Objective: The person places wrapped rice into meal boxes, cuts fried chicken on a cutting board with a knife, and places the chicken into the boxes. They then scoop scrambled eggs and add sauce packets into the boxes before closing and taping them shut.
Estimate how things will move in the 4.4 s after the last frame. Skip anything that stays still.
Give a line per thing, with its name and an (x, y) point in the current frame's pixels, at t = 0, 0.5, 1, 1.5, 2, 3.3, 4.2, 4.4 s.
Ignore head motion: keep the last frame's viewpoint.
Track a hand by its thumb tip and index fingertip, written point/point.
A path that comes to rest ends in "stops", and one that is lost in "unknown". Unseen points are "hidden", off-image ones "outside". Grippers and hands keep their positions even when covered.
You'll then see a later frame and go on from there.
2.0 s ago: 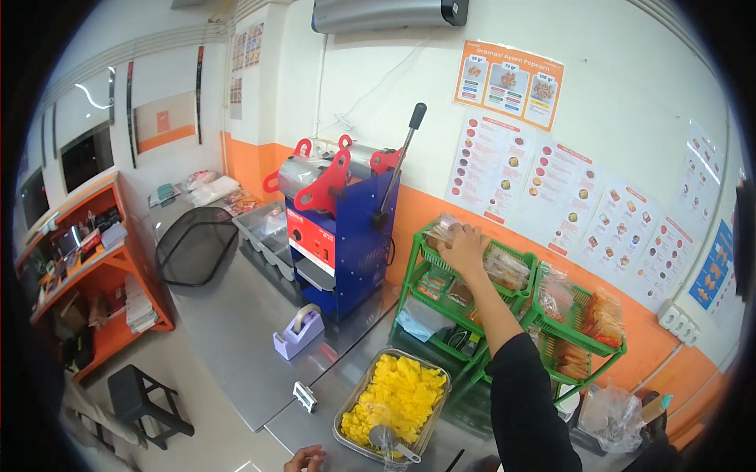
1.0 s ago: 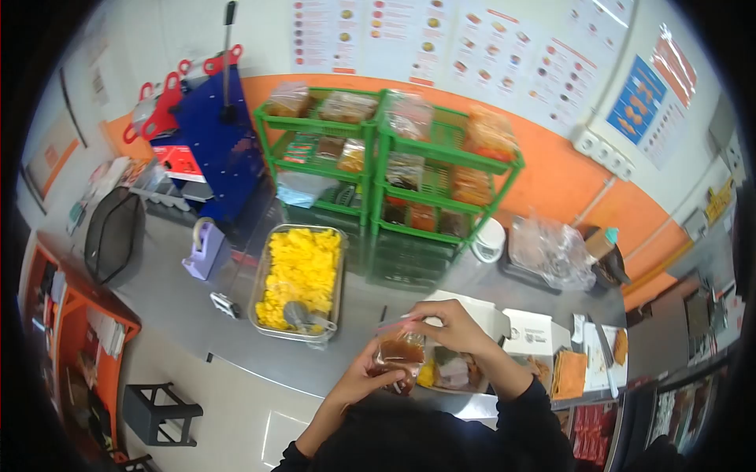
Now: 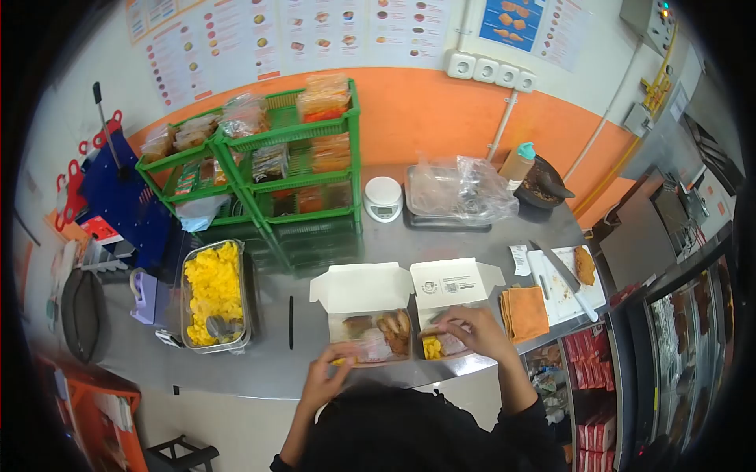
white paper receipt: (520, 260) (520, 256) (281, 355) (273, 366) (275, 361) (281, 359) (287, 360) (287, 359)
black pen: (292, 322) (292, 322) (292, 322) (289, 314) (294, 359) (289, 359) (286, 367) (284, 371)
clear packet of brown sauce: (351, 352) (344, 324) stops
left hand: (356, 363)/(354, 349) (334, 364)/(340, 365) (266, 396)/(257, 388) (280, 387)/(265, 366) (276, 382)/(263, 358) stops
right hand: (442, 331)/(442, 328) (515, 264)/(523, 259) (300, 381)/(293, 370) (287, 329)/(300, 328) (278, 364)/(278, 361) (279, 363)/(280, 360) (281, 369)/(282, 366) (281, 373)/(281, 369)

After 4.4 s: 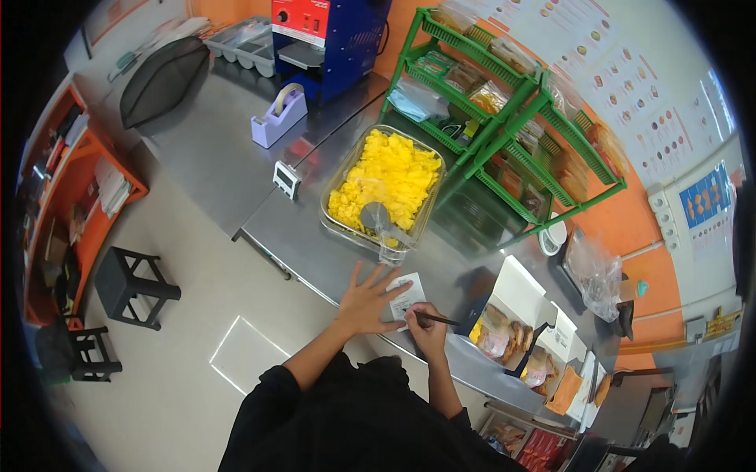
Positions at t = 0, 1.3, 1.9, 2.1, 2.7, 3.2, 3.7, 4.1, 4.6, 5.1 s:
orange Mang Katsu meal box: (504, 322) (504, 322) (504, 322) (504, 322) (504, 322) (503, 298) (496, 304) stops
black pen: (435, 319) (440, 321) (424, 320) (411, 301) (402, 294) stops
right hand: (408, 312)/(411, 309) (413, 311)/(414, 310) (422, 299)/(421, 290) (428, 299)/(421, 277) (552, 308)/(558, 306) (543, 309)/(548, 306) (529, 326)/(542, 314) (526, 329)/(528, 314) (530, 324)/(534, 310) (509, 336)/(521, 320)

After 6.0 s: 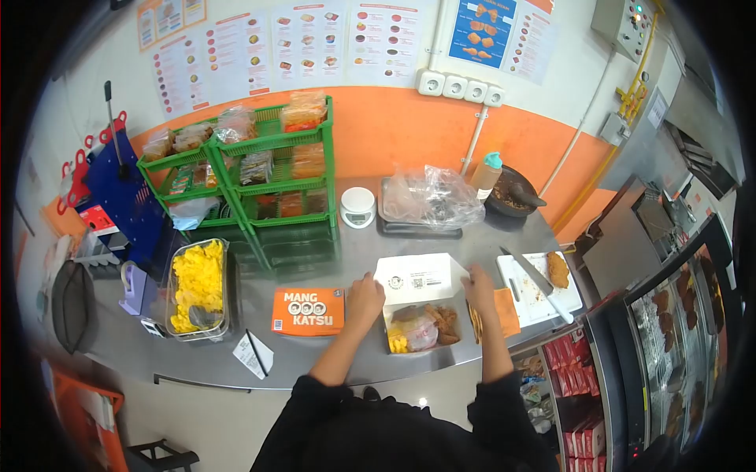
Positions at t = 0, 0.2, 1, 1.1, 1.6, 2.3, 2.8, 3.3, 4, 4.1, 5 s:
orange Mang Katsu meal box: (308, 312) (308, 312) (308, 312) (308, 312) (308, 312) (308, 312) (308, 311) (324, 337) (347, 335) stops
orange Mang Katsu meal box: (422, 314) (426, 325) (424, 329) (424, 331) (422, 336) (419, 336) (377, 309) (315, 308) (332, 309) stops
white paper receipt: (253, 354) (253, 354) (253, 354) (253, 354) (253, 354) (253, 354) (253, 354) (253, 354) (253, 354) (253, 354) (269, 314)
black pen: (256, 353) (256, 353) (256, 353) (256, 353) (256, 353) (256, 353) (256, 353) (256, 353) (259, 344) (263, 343) (279, 343)
left hand: (379, 282)/(370, 282) (377, 331)/(373, 326) (382, 327)/(381, 313) (386, 326)/(382, 317) (391, 323)/(383, 326) (394, 362)/(403, 341) (296, 335)/(267, 304) (307, 351)/(265, 303) (259, 358)/(250, 361) (259, 358)/(252, 359) (322, 362)/(273, 319)
right hand: (462, 277)/(467, 267) (467, 320)/(470, 314) (469, 329)/(463, 314) (471, 319)/(462, 313) (453, 316)/(452, 324) (441, 367)/(443, 341) (406, 336)/(386, 300) (335, 320)/(332, 281) (379, 302)/(378, 301) (377, 301)/(376, 300) (354, 290)/(347, 293)

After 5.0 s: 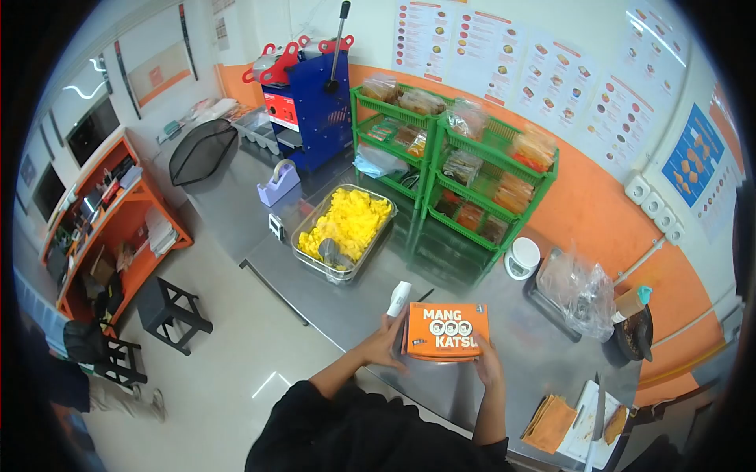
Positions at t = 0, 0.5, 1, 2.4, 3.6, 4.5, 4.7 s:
orange Mang Katsu meal box: (442, 359) (390, 364) hidden hidden hidden hidden (228, 162)
orange Mang Katsu meal box: (448, 329) (435, 365) (243, 271) (228, 160) (227, 155) (217, 138) (223, 128)
white paper receipt: (399, 299) (400, 317) (223, 250) (208, 152) (213, 169) stops
left hand: (407, 366)/(399, 304) (391, 377)/(392, 329) (222, 289)/(225, 266) (209, 179)/(206, 156) (220, 169)/(222, 157) (208, 152)/(208, 145) (213, 143)/(213, 135)
right hand: (482, 331)/(472, 328) (459, 369)/(452, 360) (251, 254)/(256, 257) (257, 210)/(261, 209) (229, 169)/(231, 173) (213, 152)/(219, 158) (230, 154)/(234, 157)

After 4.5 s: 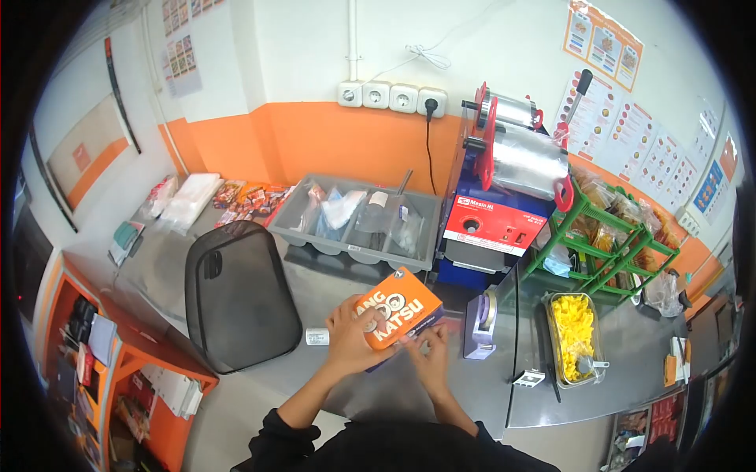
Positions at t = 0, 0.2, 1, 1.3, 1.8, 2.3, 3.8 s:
orange Mang Katsu meal box: hidden (387, 328) (387, 328) (387, 328) (389, 327) (392, 330) (332, 282)
orange Mang Katsu meal box: (397, 309) (384, 280) (341, 290) stops
left hand: (394, 345)/(378, 329) (378, 319)/(362, 300) (399, 357)/(384, 335) (388, 353)/(381, 334) (393, 352)/(382, 339) (391, 355)/(380, 339) (327, 339)/(307, 332)
right hand: (398, 339)/(409, 341) (433, 327)/(448, 330) (477, 358)/(478, 357) (444, 361)/(447, 361) (395, 344)/(404, 352) (394, 358)/(405, 359) (477, 354)/(476, 356)

